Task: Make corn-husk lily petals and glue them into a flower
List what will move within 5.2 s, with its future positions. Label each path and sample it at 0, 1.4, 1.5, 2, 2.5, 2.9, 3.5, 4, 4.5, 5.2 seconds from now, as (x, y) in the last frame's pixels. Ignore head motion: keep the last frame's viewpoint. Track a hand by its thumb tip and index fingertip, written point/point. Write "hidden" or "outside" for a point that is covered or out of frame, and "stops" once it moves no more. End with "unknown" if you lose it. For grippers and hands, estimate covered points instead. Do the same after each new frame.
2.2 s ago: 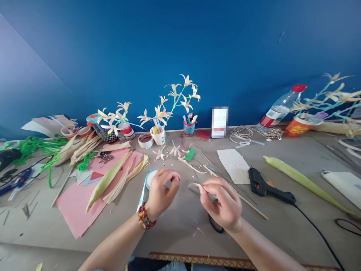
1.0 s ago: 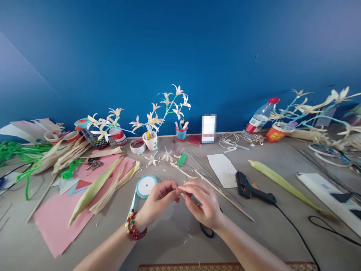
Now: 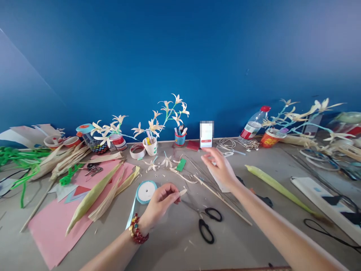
left hand: (180, 191)/(179, 198) (186, 196)/(181, 203) (186, 196)/(181, 203) (185, 198)/(181, 204) (182, 194)/(180, 200) (181, 194)/(180, 198) (179, 192)/(178, 197) (181, 197)/(181, 200) (182, 196)/(183, 200) (179, 199)/(179, 206)
right hand: (202, 157)/(201, 150) (201, 137)/(210, 125) (201, 137)/(209, 125) (203, 146)/(212, 131) (186, 183)/(180, 175) (182, 192)/(177, 190) (189, 192)/(183, 191) (188, 195)/(184, 191) (188, 195)/(184, 197) (186, 195)/(187, 201)

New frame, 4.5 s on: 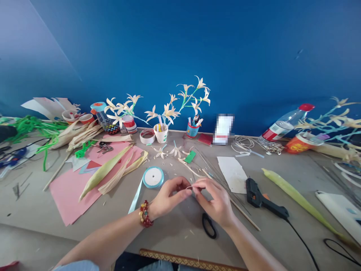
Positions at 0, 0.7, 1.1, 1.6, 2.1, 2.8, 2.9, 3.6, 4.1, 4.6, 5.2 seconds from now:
left hand: (190, 189)/(191, 193) (186, 190)/(185, 197) (183, 188)/(183, 194) (182, 189)/(182, 197) (184, 189)/(184, 197) (186, 184)/(190, 183) (187, 184)/(189, 187) (182, 186)/(187, 175) (185, 189)/(193, 191) (186, 189)/(189, 194) (189, 190)/(194, 185)
right hand: (197, 189)/(193, 190) (194, 188)/(195, 194) (198, 187)/(195, 186) (204, 181)/(204, 185) (201, 184)/(200, 188) (195, 191)/(197, 195) (194, 191)/(195, 196) (194, 188)/(195, 194) (194, 188)/(194, 193) (195, 192)/(194, 198) (197, 190)/(198, 197)

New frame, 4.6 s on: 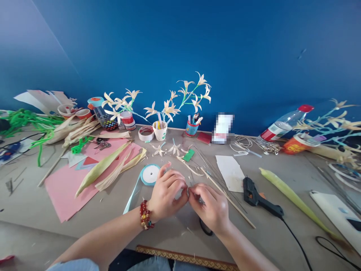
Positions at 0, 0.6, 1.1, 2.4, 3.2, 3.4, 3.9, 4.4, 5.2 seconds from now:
small corn-husk petal: (188, 190) (191, 188) (195, 186) (190, 199) (192, 193) (190, 194) (192, 193) (196, 192) (196, 191)
left hand: (184, 187)/(187, 192) (187, 188)/(192, 183) (178, 179)/(184, 181) (192, 195)/(188, 199) (190, 192)/(190, 196) (191, 192)/(188, 195) (191, 192)/(189, 195) (189, 191)/(191, 193) (192, 191)/(193, 191)
right hand: (193, 190)/(192, 196) (195, 188)/(196, 196) (200, 188)/(200, 194) (197, 196)/(192, 195) (194, 186)/(197, 195) (191, 188)/(195, 196) (193, 187)/(196, 194) (200, 182)/(203, 190) (201, 182)/(203, 189)

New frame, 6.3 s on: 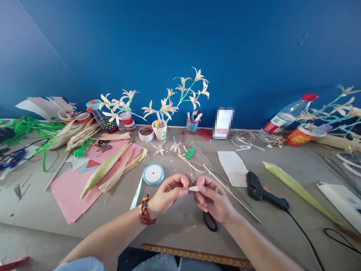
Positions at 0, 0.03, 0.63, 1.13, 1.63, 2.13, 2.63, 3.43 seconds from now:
small corn-husk petal: (193, 189) (197, 186) (193, 189) (192, 189) (194, 179) (181, 162) (178, 161) (173, 161)
left hand: (188, 189)/(184, 191) (187, 188)/(184, 190) (189, 187)/(187, 191) (189, 186)/(188, 188) (192, 181)/(192, 180) (181, 162)/(180, 165) (177, 159)/(178, 163) (145, 175)/(150, 175)
right hand: (201, 184)/(203, 191) (202, 183)/(204, 190) (197, 188)/(200, 192) (197, 184)/(199, 189) (199, 179)/(199, 186) (218, 165)/(214, 166) (225, 161)/(219, 163) (202, 176)/(201, 179)

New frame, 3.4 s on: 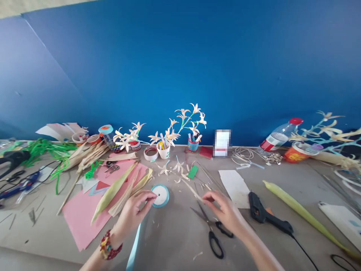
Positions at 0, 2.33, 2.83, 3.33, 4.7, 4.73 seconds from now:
narrow cream husk strip: (192, 190) (127, 189) (132, 193) (139, 199) stops
wide pale yellow corn husk: (139, 184) (139, 184) (143, 185) (134, 190) (168, 222) (169, 223)
left hand: (153, 199)/(157, 199) (116, 199)/(122, 195) (139, 190)/(139, 192) (137, 202)/(136, 206) (164, 212)/(160, 216) (164, 213)/(161, 217)

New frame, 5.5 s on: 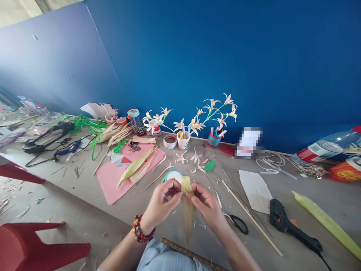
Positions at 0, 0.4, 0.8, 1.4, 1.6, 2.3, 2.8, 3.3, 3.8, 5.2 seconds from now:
wide pale yellow corn husk: (188, 204) (186, 204) (187, 203) (194, 191) (206, 194) (152, 166) stops
thin yellow husk sliver: hidden hidden hidden (168, 173) (142, 160) (152, 182) (205, 202) (212, 199) (205, 205) (200, 199)
left hand: (183, 194)/(181, 197) (181, 193)/(181, 196) (182, 191)/(182, 196) (164, 180)/(164, 183) (141, 172)/(141, 174) (139, 187)/(143, 187) (199, 199)/(200, 204) (204, 201)/(207, 207) (193, 196)/(201, 198) (203, 202)/(200, 201)
right hand: (187, 192)/(190, 200) (187, 193)/(190, 200) (188, 193)/(190, 200) (197, 199)/(200, 206) (212, 187)/(213, 190) (149, 192)/(147, 170) (216, 208)/(209, 206) (224, 209)/(219, 189) (216, 212)/(214, 216) (205, 204)/(204, 214)

